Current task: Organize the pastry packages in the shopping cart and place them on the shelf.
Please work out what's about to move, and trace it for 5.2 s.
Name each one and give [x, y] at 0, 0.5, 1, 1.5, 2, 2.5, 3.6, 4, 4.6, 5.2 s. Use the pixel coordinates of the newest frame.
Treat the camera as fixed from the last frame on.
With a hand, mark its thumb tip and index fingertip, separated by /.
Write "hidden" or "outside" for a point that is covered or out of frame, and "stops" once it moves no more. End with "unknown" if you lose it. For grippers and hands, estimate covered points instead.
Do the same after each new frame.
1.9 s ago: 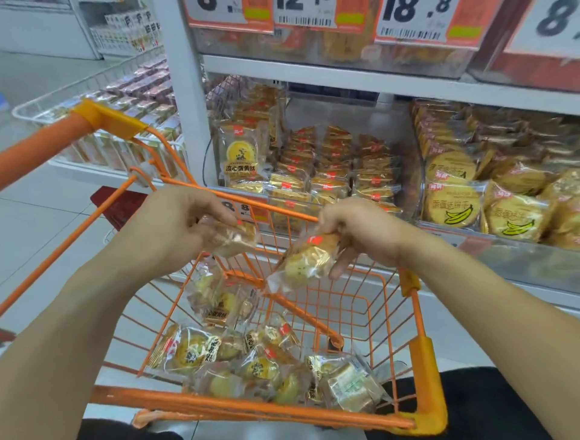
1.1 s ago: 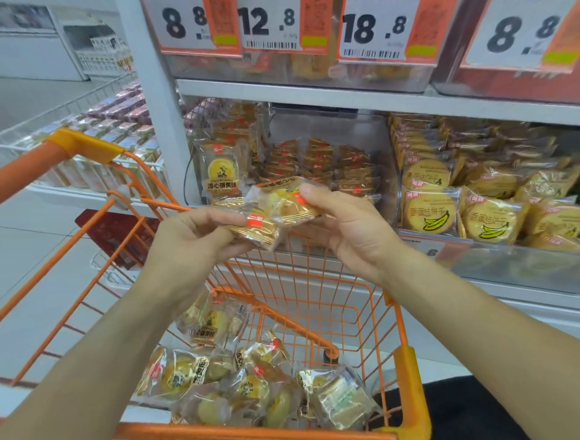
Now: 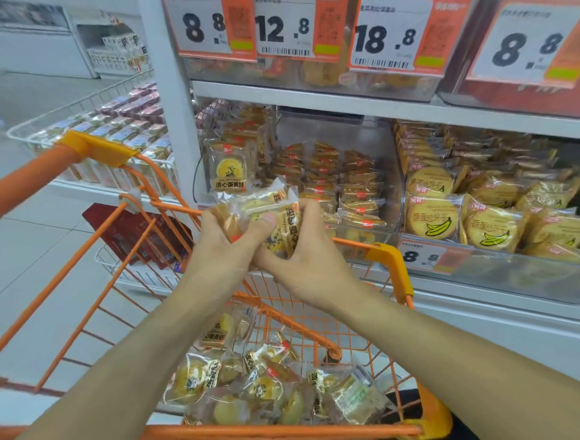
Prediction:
wrapped egg yolk pastry: [237, 218] [240, 230] [259, 178] [306, 147] hidden hidden hidden hidden hidden hidden
wrapped egg yolk pastry: [274, 222] [257, 261] [278, 193] [298, 163] [289, 130] [284, 129] [288, 140] stops
wrapped egg yolk pastry: [266, 386] [266, 386] [266, 386] [266, 386] [266, 386] [266, 386] [266, 386] [266, 386] [254, 381] [267, 293]
wrapped egg yolk pastry: [358, 397] [358, 397] [358, 397] [358, 397] [358, 397] [358, 397] [358, 397] [358, 397] [353, 398] [315, 287]
left hand: [279, 215]/[251, 211] [271, 264]/[258, 224] [241, 169]/[250, 165] [261, 189]/[246, 159] [255, 198]/[243, 164] [256, 200]/[244, 165] [274, 269]/[279, 268] unknown
right hand: [241, 242]/[277, 213] [255, 304]/[260, 213] [266, 198]/[278, 187] [279, 173]/[314, 158] [272, 140]/[290, 131] [283, 154]/[304, 106] [299, 340]/[313, 324] unknown

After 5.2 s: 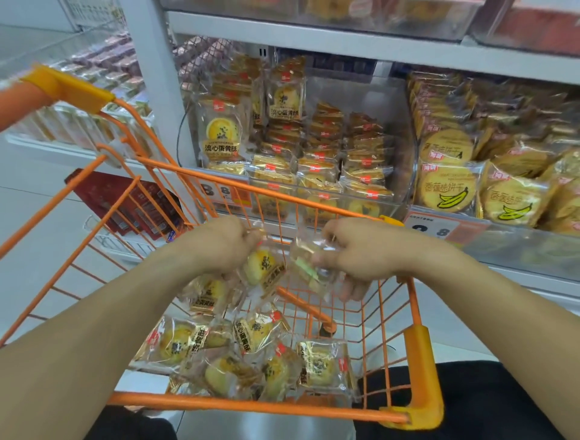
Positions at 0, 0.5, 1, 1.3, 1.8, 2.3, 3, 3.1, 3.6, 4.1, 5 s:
wrapped egg yolk pastry: [261, 267] [266, 247] [273, 253] [275, 216] [274, 155] [252, 176] [257, 139] [255, 130] hidden hidden hidden
wrapped egg yolk pastry: [313, 261] [296, 225] [293, 223] [296, 192] [310, 168] [273, 186] [265, 186] [265, 182] [295, 118] [280, 106] [277, 118]
left hand: [263, 230]/[243, 254] [259, 209]/[261, 232] [275, 214]/[278, 238] [263, 165]/[280, 200] [296, 166]/[279, 162] [279, 167]/[262, 155] [239, 125]/[262, 145] [235, 123]/[263, 151] [256, 162]/[240, 166] [268, 186]/[243, 169] [247, 163]/[257, 155]
right hand: [311, 257]/[326, 257] [302, 248]/[305, 217] [307, 251]/[312, 223] [296, 228]/[322, 198] [261, 197]/[294, 147] [232, 225]/[277, 149] [263, 168]/[259, 157] [260, 191]/[266, 150] [264, 133]/[294, 116] [267, 74]/[302, 81] [287, 146]/[277, 146]

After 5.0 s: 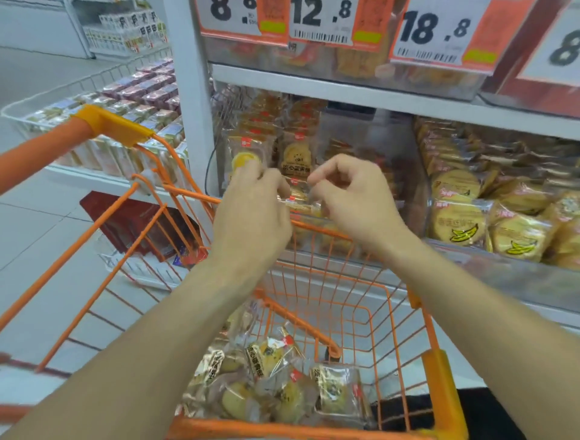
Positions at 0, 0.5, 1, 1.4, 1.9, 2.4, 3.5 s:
wrapped egg yolk pastry: [237, 321] [237, 321] [235, 332] [263, 314] [285, 273] [290, 246] [290, 185]
wrapped egg yolk pastry: [272, 354] [272, 354] [270, 365] [301, 331] [330, 248] [307, 228] [293, 205]
right hand: [315, 184]/[308, 185] [276, 349]/[274, 328] [285, 349]/[295, 344] [306, 319]/[302, 297] [326, 220]/[315, 206] [316, 194]/[312, 202] [286, 203]/[283, 169]

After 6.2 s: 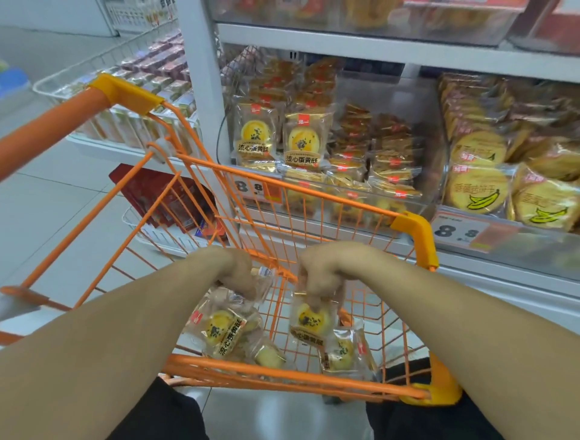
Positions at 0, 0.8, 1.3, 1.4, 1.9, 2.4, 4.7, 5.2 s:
wrapped egg yolk pastry: hidden [296, 177] [283, 159] [296, 167] [317, 164] [364, 114] hidden hidden
wrapped egg yolk pastry: [313, 318] [352, 166] [318, 171] [321, 170] [330, 188] [355, 157] [357, 102] [357, 102]
left hand: [256, 297]/[244, 285] [304, 171]/[321, 178] [285, 150]/[314, 160] [299, 152]/[327, 161] [322, 161]/[341, 177] [352, 146]/[344, 165] [325, 157]/[329, 109] unknown
right hand: [314, 311]/[313, 297] [354, 128]/[338, 145] [332, 141]/[320, 160] [333, 135]/[321, 157] [320, 160]/[332, 139] [327, 199]/[342, 137] [345, 143]/[337, 146] unknown

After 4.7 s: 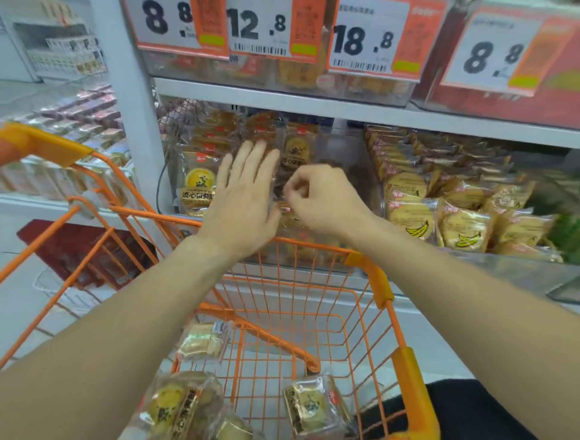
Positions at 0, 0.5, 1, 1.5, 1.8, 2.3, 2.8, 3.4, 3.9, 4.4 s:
wrapped egg yolk pastry: [170, 407] [170, 407] [179, 423] [225, 306] [254, 274] [241, 212] [241, 234] [270, 268] [238, 182] [241, 171]
wrapped egg yolk pastry: [314, 406] [314, 406] [316, 421] [286, 314] [303, 247] [274, 199] [277, 216] [289, 248] [244, 201] [261, 197]

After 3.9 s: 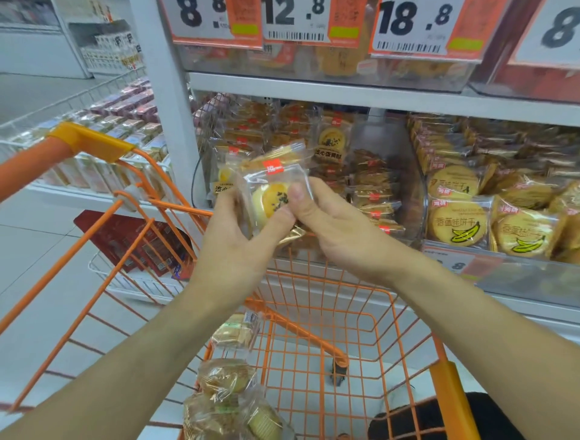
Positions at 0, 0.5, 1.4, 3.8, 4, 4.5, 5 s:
wrapped egg yolk pastry: [270, 181] [275, 170] hidden hidden hidden hidden hidden
wrapped egg yolk pastry: [276, 200] [293, 195] [334, 162] stops
wrapped egg yolk pastry: [236, 330] [236, 330] [236, 330] [241, 326] [268, 298] [273, 245] [263, 233]
wrapped egg yolk pastry: [225, 377] [225, 377] [225, 377] [296, 317] [332, 282] [317, 217] [298, 227]
left hand: [291, 203]/[272, 188] [276, 188]/[300, 191] [296, 255]/[275, 198] [246, 336]/[239, 322] [271, 313]/[272, 283] [264, 261]/[290, 233] [320, 233]/[284, 220]
right hand: [296, 192]/[280, 194] [288, 210]/[288, 190] [327, 152]/[369, 122] [304, 309]/[327, 316] [323, 279]/[348, 275] [300, 217]/[320, 219] [268, 246]/[309, 220]

